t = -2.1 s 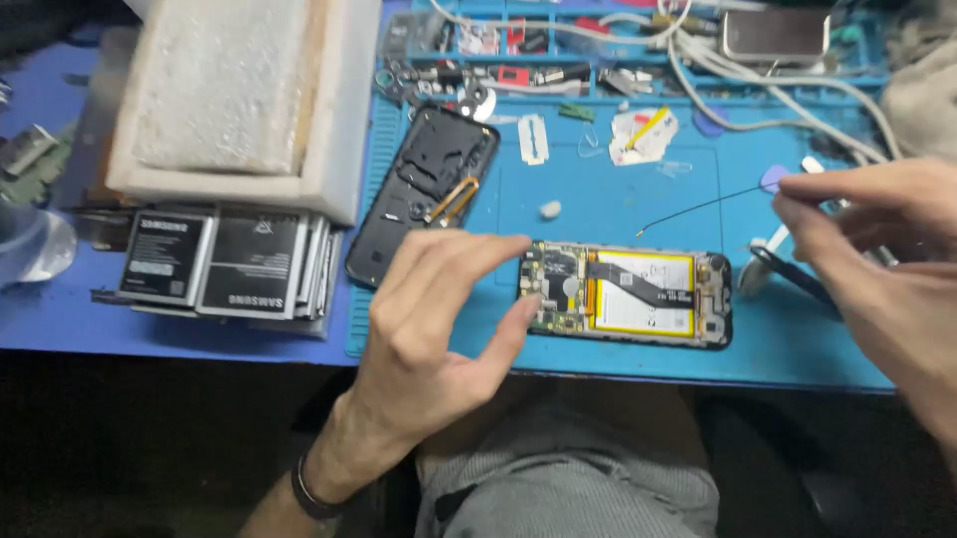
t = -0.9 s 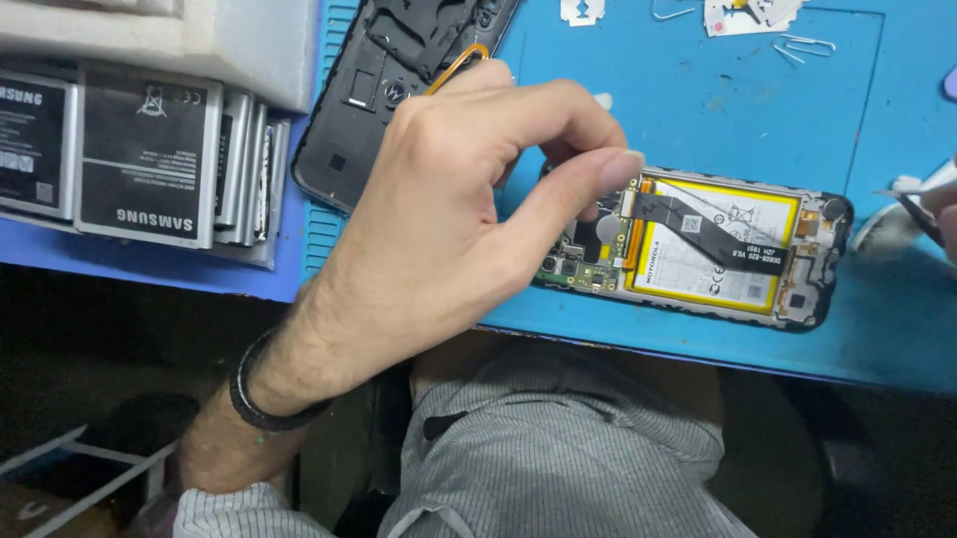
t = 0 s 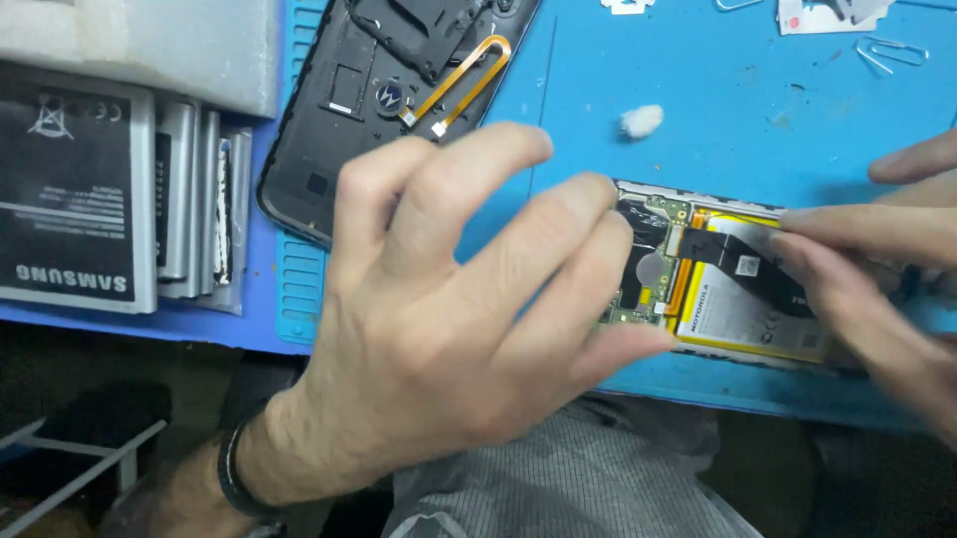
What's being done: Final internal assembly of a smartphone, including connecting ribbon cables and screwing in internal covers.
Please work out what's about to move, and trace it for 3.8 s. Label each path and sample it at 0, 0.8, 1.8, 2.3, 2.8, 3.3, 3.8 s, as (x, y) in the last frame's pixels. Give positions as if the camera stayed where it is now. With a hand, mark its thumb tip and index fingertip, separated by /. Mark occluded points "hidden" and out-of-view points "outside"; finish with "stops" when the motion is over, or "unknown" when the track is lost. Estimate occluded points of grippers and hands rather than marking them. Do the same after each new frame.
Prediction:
left hand: (665, 363)/(602, 232) (638, 257)/(642, 233) (633, 250)/(646, 216) (659, 230)/(652, 204) (667, 240)/(658, 207) (664, 251)/(652, 211) (690, 232)/(670, 190)
right hand: (809, 254)/(792, 220) (801, 253)/(805, 231) (778, 258)/(779, 222) unknown

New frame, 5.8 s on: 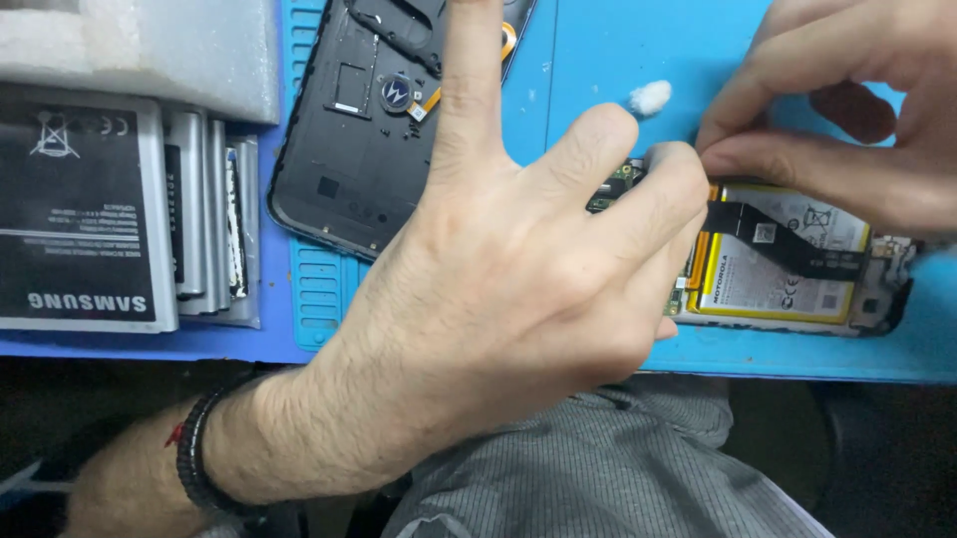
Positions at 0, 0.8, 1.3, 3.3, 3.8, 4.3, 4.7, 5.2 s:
left hand: (699, 224)/(674, 160) (705, 262)/(660, 174) (683, 291)/(651, 177) (659, 329)/(649, 161) (656, 333)/(647, 185) (653, 337)/(656, 171) (647, 331)/(666, 167) (648, 362)/(629, 274)
right hand: (702, 152)/(701, 159) (700, 145)/(704, 155) (763, 158)/(755, 165) unknown

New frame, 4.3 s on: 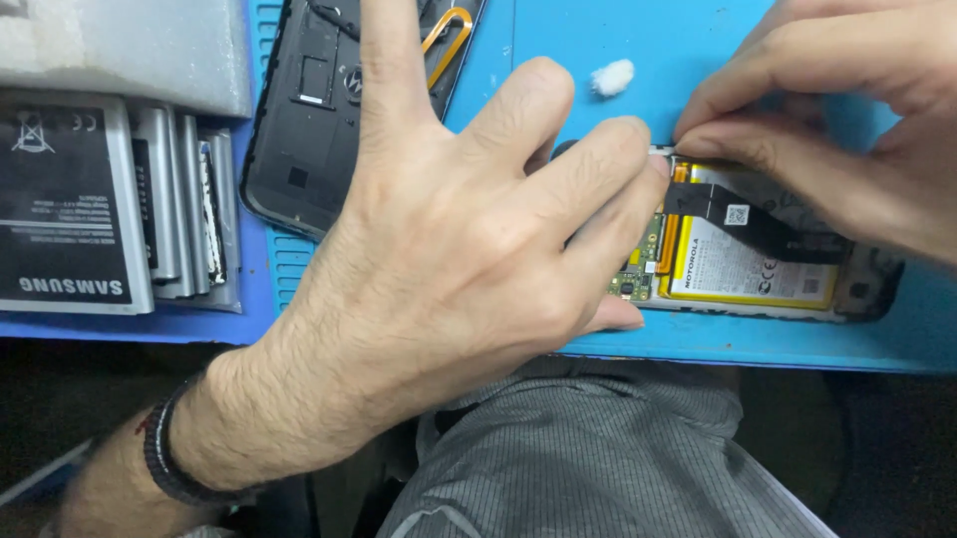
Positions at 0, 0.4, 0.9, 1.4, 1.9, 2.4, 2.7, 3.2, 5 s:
left hand: (628, 326)/(610, 156) (622, 321)/(619, 151) (591, 349)/(566, 260) (634, 354)/(616, 300) (593, 360)/(617, 311) (420, 367)/(401, 322) (457, 319)/(446, 275) (348, 132)/(354, 126) unknown
right hand: (681, 127)/(680, 143) (675, 131)/(679, 144) (836, 276)/(802, 231) (733, 330)/(694, 306) (717, 325)/(692, 296) (730, 342)/(707, 305) (742, 350)/(731, 311) (760, 368)/(749, 326) (729, 358)/(720, 329)

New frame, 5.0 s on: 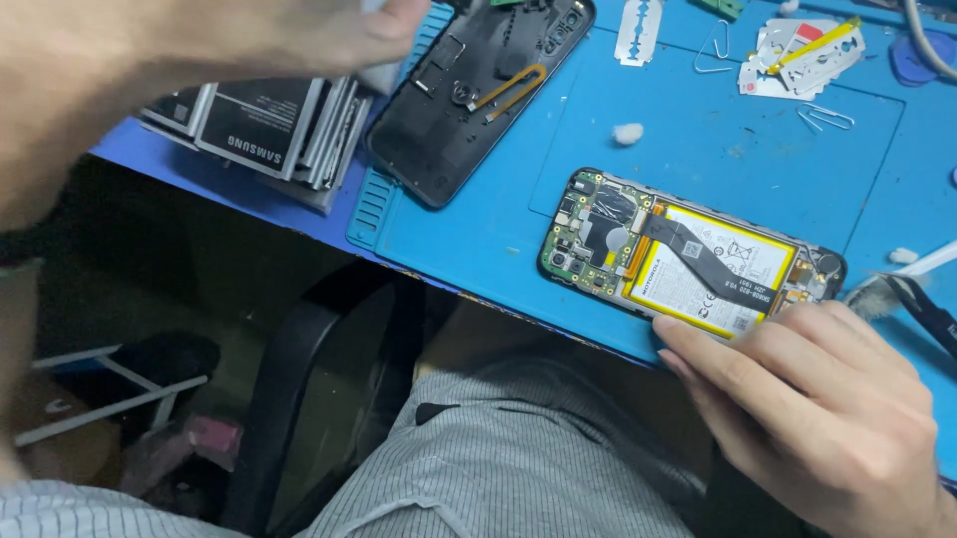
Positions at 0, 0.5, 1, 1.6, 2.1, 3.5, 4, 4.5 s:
black plastic motherboard cover: hidden hidden hidden (620, 255) (620, 259) (512, 250) stops
fingerprint sensor with orange ribbon cable: (502, 91) (502, 91) hidden hidden hidden (524, 114) (602, 175) (718, 266)
right hand: (675, 359)/(672, 330) (681, 362)/(672, 327) (682, 363)/(673, 332) (698, 362)/(690, 335) (698, 375)/(688, 343) (696, 369)/(687, 331) (697, 369)/(688, 335) (791, 342)/(862, 228)

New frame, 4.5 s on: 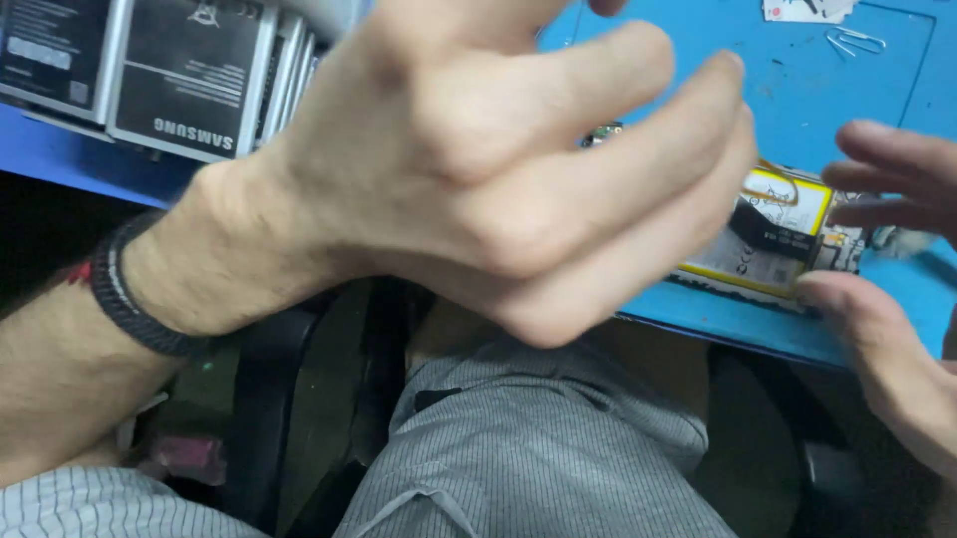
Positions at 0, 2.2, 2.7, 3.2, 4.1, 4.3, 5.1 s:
black plastic motherboard cover: (517, 198) (517, 198) (517, 198) (517, 198) (517, 198) (517, 198) (500, 220)
fingerprint sensor with orange ribbon cable: (766, 187) (675, 224) (675, 242) (672, 246) (672, 242) (675, 241) (673, 208)
left hand: (557, 143)/(542, 173) (632, 249)/(625, 254) (622, 238)/(629, 243) (597, 259)/(612, 256) (614, 263)/(636, 245) (611, 254)/(635, 246) (493, 265)/(498, 136)

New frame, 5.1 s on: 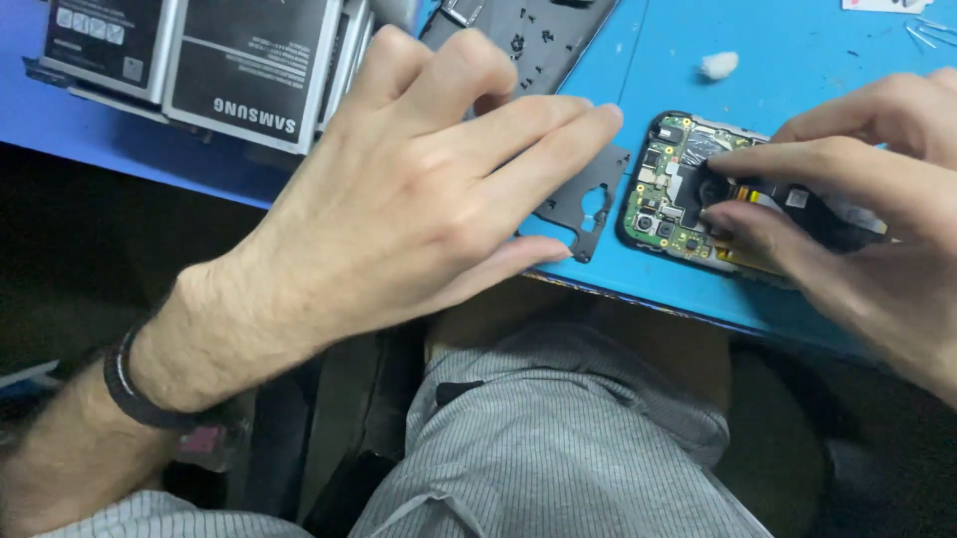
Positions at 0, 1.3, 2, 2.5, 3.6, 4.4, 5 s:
black plastic motherboard cover: (576, 202) (611, 182) (683, 179) (684, 185) (713, 194) (713, 183) (694, 181)
fingerprint sensor with orange ribbon cable: (733, 194) (741, 241) (740, 245) (737, 246) (777, 248) (776, 244) (754, 232)
left hand: (558, 249)/(595, 110) (620, 179)/(672, 145) (674, 278)/(730, 106) (651, 268)/(738, 121) (708, 268)/(783, 128) (735, 262)/(777, 132) (715, 254)/(765, 125)
right hand: (722, 211)/(726, 154) (766, 260)/(768, 234) (761, 254)/(767, 225) (756, 256)/(766, 227) (783, 266)/(798, 234) (779, 258)/(788, 233) (774, 247)/(772, 223)

